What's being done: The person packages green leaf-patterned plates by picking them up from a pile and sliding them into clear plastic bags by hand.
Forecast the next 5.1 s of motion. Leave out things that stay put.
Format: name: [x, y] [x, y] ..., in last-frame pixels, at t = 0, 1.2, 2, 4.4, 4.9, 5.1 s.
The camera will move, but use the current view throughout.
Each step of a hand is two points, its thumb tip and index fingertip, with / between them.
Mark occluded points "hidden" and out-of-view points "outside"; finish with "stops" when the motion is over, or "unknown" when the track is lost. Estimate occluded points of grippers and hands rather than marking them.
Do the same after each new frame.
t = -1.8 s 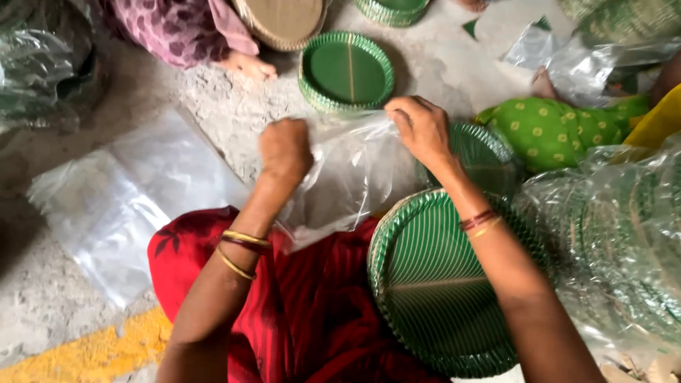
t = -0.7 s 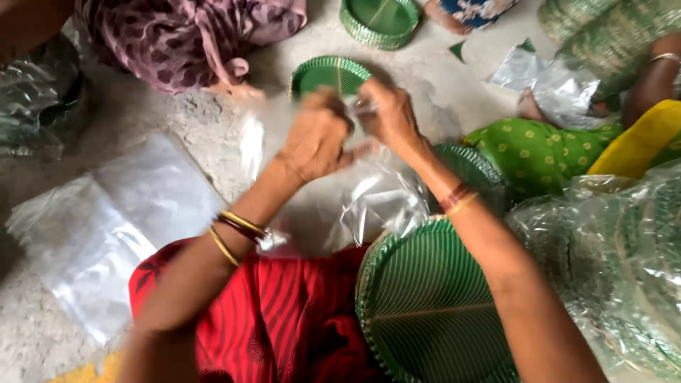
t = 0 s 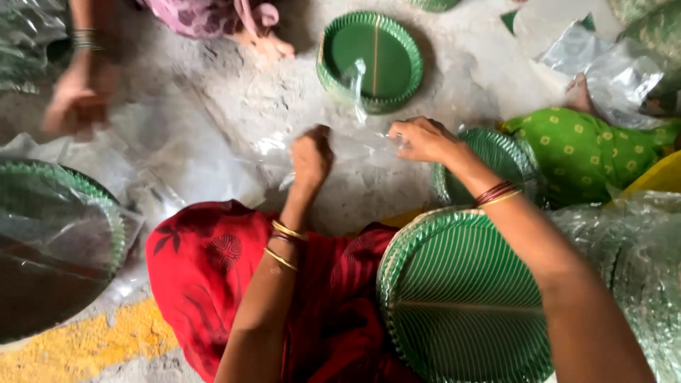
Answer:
stack of green leaf-patterned plates: [468, 301] [468, 301] [468, 301] [404, 220] [471, 211] [425, 189]
clear plastic bag: [346, 149] [348, 132] [349, 150] [399, 201] [448, 160] [411, 161]
left hand: [321, 135]/[323, 130] [350, 184]/[343, 161] [311, 111]/[312, 118] unknown
right hand: [396, 150]/[393, 130] [408, 161]/[402, 135] [399, 210]/[394, 193] [454, 239]/[453, 227] [503, 256]/[523, 221] [481, 203]/[485, 182]

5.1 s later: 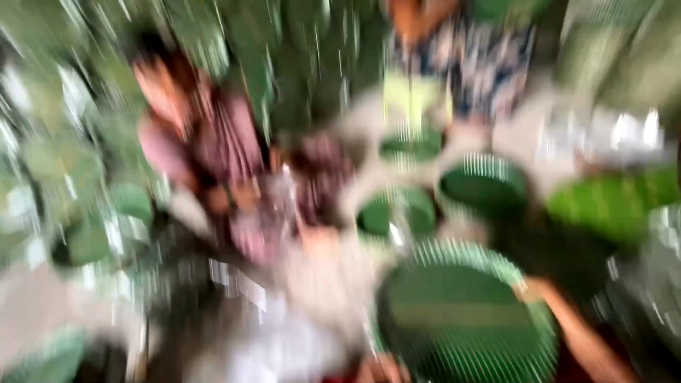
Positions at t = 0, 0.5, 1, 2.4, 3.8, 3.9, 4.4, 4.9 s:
stack of green leaf-patterned plates: [465, 316] [414, 236] [410, 266] [434, 258] outside outside outside hidden
clear plastic bag: [447, 293] [409, 230] [414, 261] [435, 260] outside outside outside hidden
right hand: [535, 303]/[528, 279] [467, 248]/[474, 233] [440, 272]/[454, 250] [493, 265]/[513, 249] [503, 323]/[494, 317] [503, 333]/[494, 325] [438, 347]/[435, 340] [461, 343]/[461, 327]

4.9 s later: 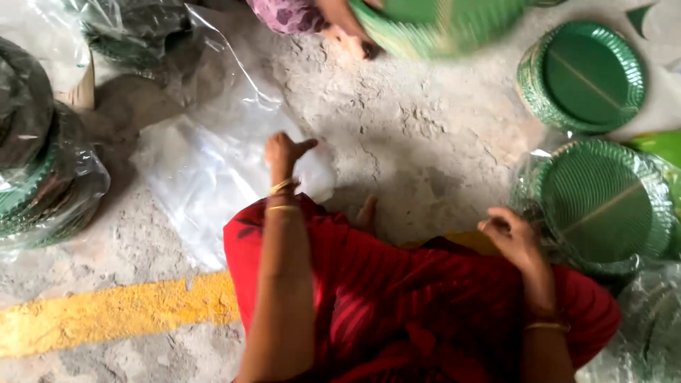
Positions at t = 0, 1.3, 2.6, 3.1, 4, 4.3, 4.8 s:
clear plastic bag: [234, 165] [411, 157] [428, 179] [452, 160] [433, 169] [429, 169] [377, 171]
left hand: [320, 151]/[291, 143] [444, 198]/[443, 196] [356, 157]/[353, 156] [434, 166]/[418, 157] [399, 168]/[399, 167] [393, 159]/[389, 166] [305, 127]/[311, 135]
right hand: [482, 226]/[489, 212] [471, 183]/[470, 176] [508, 197]/[507, 198] [448, 202]/[444, 203] [426, 224]/[424, 220] [437, 214]/[435, 209] [454, 202]/[459, 196]

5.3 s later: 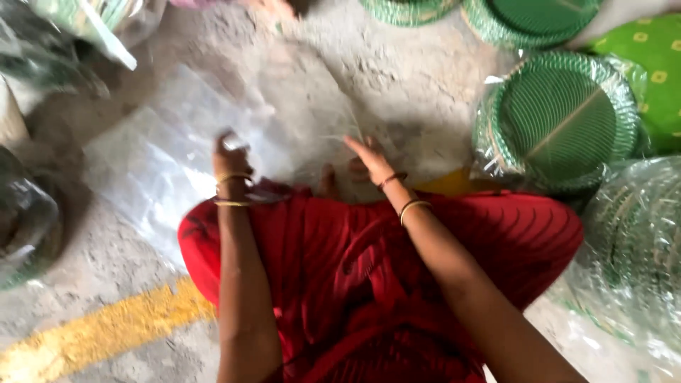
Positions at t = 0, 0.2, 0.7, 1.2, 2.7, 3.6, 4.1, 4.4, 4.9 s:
clear plastic bag: [303, 122] [319, 122] [381, 146] [386, 143] [440, 208] [335, 149] [310, 174] [352, 176] [335, 173]
left hand: [240, 148]/[234, 132] [276, 163]/[279, 155] [335, 159]/[322, 159] [337, 129]/[328, 125] [398, 195]/[409, 179] [250, 88]/[256, 108] [246, 128]/[241, 132] [343, 185]/[320, 152] [358, 191]/[352, 189]
right hand: [353, 136]/[355, 138] [380, 139]/[389, 135] [447, 140]/[453, 136] [449, 150]/[451, 148] [504, 128]/[478, 135] [400, 160]/[422, 119] [397, 181]/[395, 180] [395, 174]/[400, 167] [416, 151]/[420, 147]

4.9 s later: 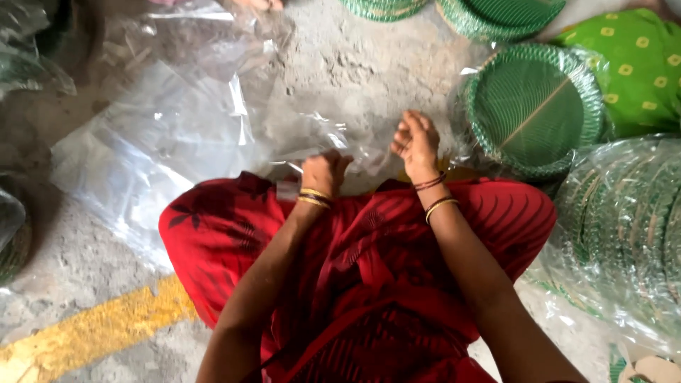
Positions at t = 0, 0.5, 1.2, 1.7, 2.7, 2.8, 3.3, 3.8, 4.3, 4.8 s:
clear plastic bag: [325, 144] [326, 159] [330, 119] [334, 79] [275, 10] [292, 5] [257, 63] [387, 46] [439, 45] [473, 76]
stack of green leaf-patterned plates: [500, 11] [500, 11] [500, 11] [500, 11] [458, 106] [444, 138] [313, 323] [379, 220] [414, 200] [426, 198]
left hand: [347, 161]/[340, 160] [316, 120]/[319, 127] [287, 133]/[292, 129] [291, 105]/[292, 57] [303, 62]/outside [311, 73]/outside [300, 185]/[363, 156] [243, 101]/[244, 101] [331, 93]/[332, 39] [349, 77]/[354, 87]
right hand: [401, 121]/[404, 118] [328, 148]/[333, 136] [370, 109]/[376, 95] [454, 27]/[439, 39] unknown

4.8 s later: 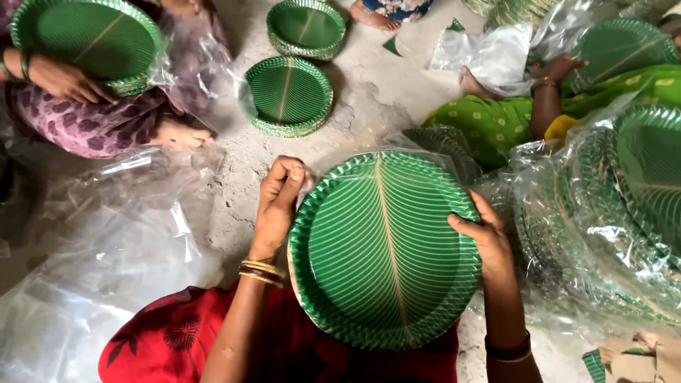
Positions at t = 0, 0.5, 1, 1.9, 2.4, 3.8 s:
clear plastic bag: [394, 154] [373, 145] [321, 147] [287, 173] [307, 164] [314, 186]
stack of green leaf-patterned plates: [385, 250] [379, 232] [367, 239] [353, 235] [337, 199] [316, 190]
left hand: [304, 171]/[309, 177] [290, 218]/[289, 214] [271, 212]/[258, 213] [301, 276]/[286, 265] [303, 232]/[298, 243] [393, 224]/[399, 207]
right hand: [453, 218]/[457, 188] [451, 219]/[458, 196] [440, 223]/[441, 203] [404, 213]/[408, 197] [394, 186]/[402, 175] [381, 191]/[383, 183]

